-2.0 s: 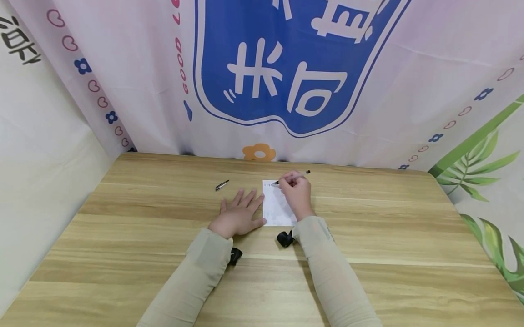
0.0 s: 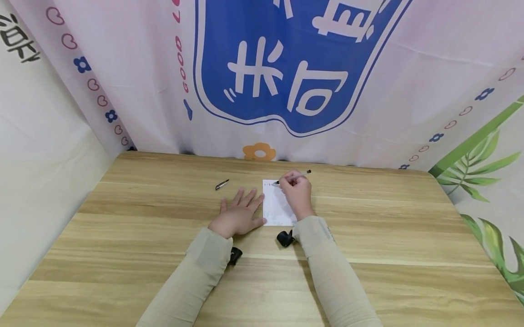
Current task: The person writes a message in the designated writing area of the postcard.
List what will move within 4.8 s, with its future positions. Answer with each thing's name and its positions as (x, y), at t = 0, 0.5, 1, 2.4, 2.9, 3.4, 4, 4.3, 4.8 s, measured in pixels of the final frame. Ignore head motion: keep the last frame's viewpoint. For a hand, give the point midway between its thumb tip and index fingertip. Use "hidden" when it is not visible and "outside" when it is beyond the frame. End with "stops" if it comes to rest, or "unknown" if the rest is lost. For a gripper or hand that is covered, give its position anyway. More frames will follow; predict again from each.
clear pen with black grip: (292, 178) (292, 177) (292, 177) (293, 177) (292, 177) (293, 178) (298, 176) (306, 176) (311, 178)
right hand: (270, 179) (270, 179) (270, 179) (272, 179) (271, 179) (272, 179) (277, 175) (282, 174) (289, 176)

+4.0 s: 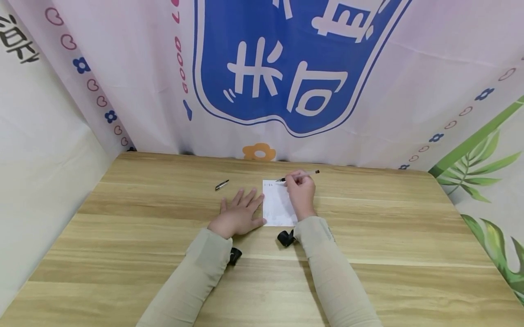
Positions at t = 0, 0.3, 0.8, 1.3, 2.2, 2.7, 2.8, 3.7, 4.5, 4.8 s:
clear pen with black grip: (298, 176) (306, 176) (311, 178) stops
clear pen cap with black clip: (222, 185) (222, 185) (222, 185) (222, 185) (222, 185) (222, 185) (222, 185) (223, 187) (229, 189) (234, 189)
right hand: (276, 176) (282, 175) (289, 176) (291, 179) (294, 178) (292, 178) stops

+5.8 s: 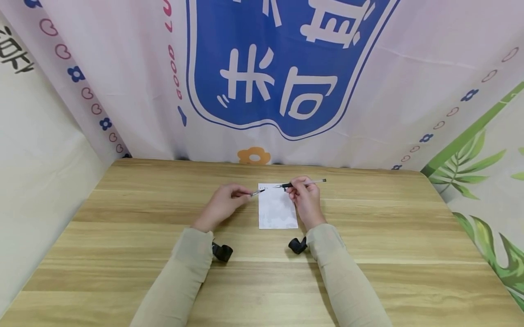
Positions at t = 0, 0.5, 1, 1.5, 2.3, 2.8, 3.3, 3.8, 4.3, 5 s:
clear pen with black grip: (301, 183) (297, 184) (294, 186) stops
left hand: (240, 196) (243, 196) (244, 196) (247, 195) (249, 194) stops
right hand: (281, 181) (277, 183) (273, 184) stops

